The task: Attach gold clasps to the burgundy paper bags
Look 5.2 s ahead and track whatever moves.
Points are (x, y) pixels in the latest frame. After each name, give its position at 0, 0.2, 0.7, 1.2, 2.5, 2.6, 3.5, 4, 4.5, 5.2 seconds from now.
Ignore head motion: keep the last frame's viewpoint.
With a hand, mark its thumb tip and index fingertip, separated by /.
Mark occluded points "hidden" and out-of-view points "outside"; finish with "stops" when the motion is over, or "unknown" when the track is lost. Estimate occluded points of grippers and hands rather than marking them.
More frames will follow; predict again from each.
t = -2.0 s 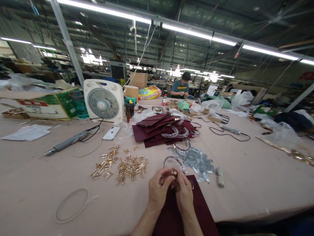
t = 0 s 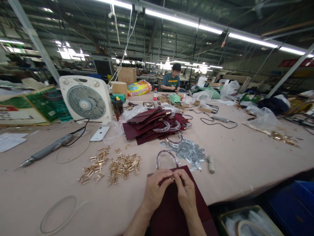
burgundy bag with handle and beige lining: (175, 206) (175, 206) (175, 206) (175, 222) (180, 204) (180, 204) (179, 206) (177, 205) stops
gold clasp: (172, 178) (172, 177) (175, 177) (180, 185) (182, 174) (182, 174) (178, 174) (177, 174) stops
left hand: (172, 178)/(173, 175) (171, 177)/(173, 174) (169, 178)/(172, 170) (166, 183)/(163, 182) (159, 173)/(172, 174) (159, 172)/(172, 174) (160, 173)/(172, 174) stops
right hand: (175, 175)/(173, 178) (180, 172)/(173, 169) (179, 181)/(178, 173) (178, 188)/(176, 183) (184, 177)/(182, 172) (184, 177)/(182, 172) (183, 178)/(179, 171) (182, 178)/(176, 172) (181, 178)/(176, 174) (180, 178)/(173, 172)

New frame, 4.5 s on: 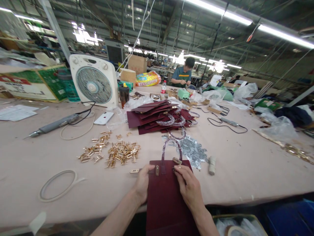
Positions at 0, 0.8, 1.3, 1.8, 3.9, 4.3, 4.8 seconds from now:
burgundy bag with handle and beige lining: (170, 200) (170, 198) (170, 198) (169, 197) (182, 218) (168, 207) (166, 205)
right hand: (179, 174)/(173, 168) (178, 173)/(171, 166) (178, 175)/(170, 166) (177, 183)/(169, 169) (210, 196)/(202, 189) (191, 174)/(190, 167) (187, 172)/(187, 171)

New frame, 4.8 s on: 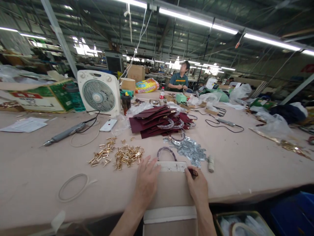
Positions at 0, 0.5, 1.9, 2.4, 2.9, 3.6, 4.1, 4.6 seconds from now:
burgundy bag with handle and beige lining: (171, 199) (176, 185) (173, 197) stops
silver metal backing plate: hidden (204, 173) (190, 167) (189, 169) (186, 169) stops
left hand: (155, 174)/(161, 165) (173, 171)/(172, 164) (189, 173)/(186, 169) (188, 172)/(186, 172) (190, 177)/(186, 169) (189, 176)/(187, 169) (187, 174)/(187, 168) (188, 177)/(187, 168)
right hand: (188, 169)/(188, 169) (199, 165)/(197, 165) (195, 162)/(193, 162) (193, 165)/(191, 165) (189, 167)/(187, 167) (187, 166)/(185, 167) (187, 165)/(186, 165) (197, 156)/(195, 155)

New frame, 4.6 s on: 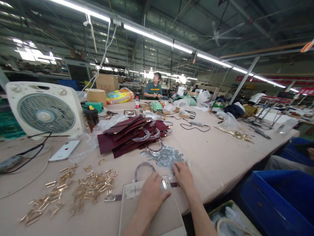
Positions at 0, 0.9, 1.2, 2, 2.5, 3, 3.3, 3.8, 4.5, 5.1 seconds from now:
silver metal backing plate: hidden (159, 163) (159, 163) (163, 159) (149, 169) (135, 187) (130, 195) (129, 198) stops
left hand: (168, 193)/(165, 183) (148, 200)/(146, 189) (146, 200)/(144, 186) (129, 205)/(131, 198) (129, 203)/(131, 201) (135, 211)/(130, 190) (135, 208)/(131, 191) (135, 208)/(130, 191) (131, 206)/(131, 190) (134, 202)/(131, 187)
right hand: (175, 166)/(173, 164) (159, 165)/(157, 163) (159, 164)/(159, 162) (163, 161)/(163, 159) (149, 170)/(148, 167) (136, 187)/(135, 188) (129, 195)/(128, 193) (129, 196)/(128, 199) (131, 197)/(126, 192) (184, 165)/(182, 164)

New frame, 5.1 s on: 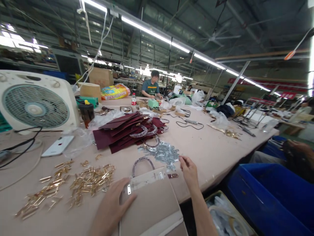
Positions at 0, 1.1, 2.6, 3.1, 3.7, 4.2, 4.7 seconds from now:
burgundy bag with handle and beige lining: (150, 208) (150, 208) (152, 219) (152, 214) stops
silver metal backing plate: hidden (172, 162) (145, 182) (145, 188) (145, 186) (146, 185) (146, 182)
left hand: (133, 194)/(130, 180) (133, 198)/(131, 183) (145, 177)/(146, 179) (149, 175)/(146, 182) (148, 175)/(146, 180) stops
right hand: (180, 159)/(178, 158) (171, 160)/(172, 160) (148, 182)/(147, 184) (151, 189)/(147, 191) (149, 184)/(146, 187) (149, 182)/(147, 186) (153, 177)/(150, 175)

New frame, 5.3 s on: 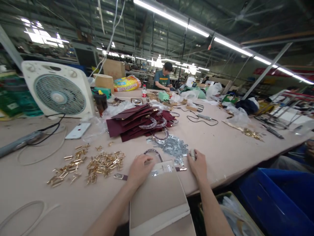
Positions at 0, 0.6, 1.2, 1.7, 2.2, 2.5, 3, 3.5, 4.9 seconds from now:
gray cylindrical pressing tool: (193, 155) (189, 161) (178, 170) (174, 169) (177, 166) (180, 165) (170, 160) (179, 162) (173, 165)
left hand: (153, 163)/(153, 161) (171, 173)/(170, 168) (167, 171)/(170, 168) (166, 173)/(169, 169) (170, 174)/(169, 166) (173, 177)/(169, 164) (172, 178)/(168, 166) (173, 178)/(169, 166) (154, 177)/(158, 171)
right hand: (189, 154)/(194, 150) (196, 151)/(190, 151) (186, 162)/(182, 170) (179, 161)/(175, 168) unknown

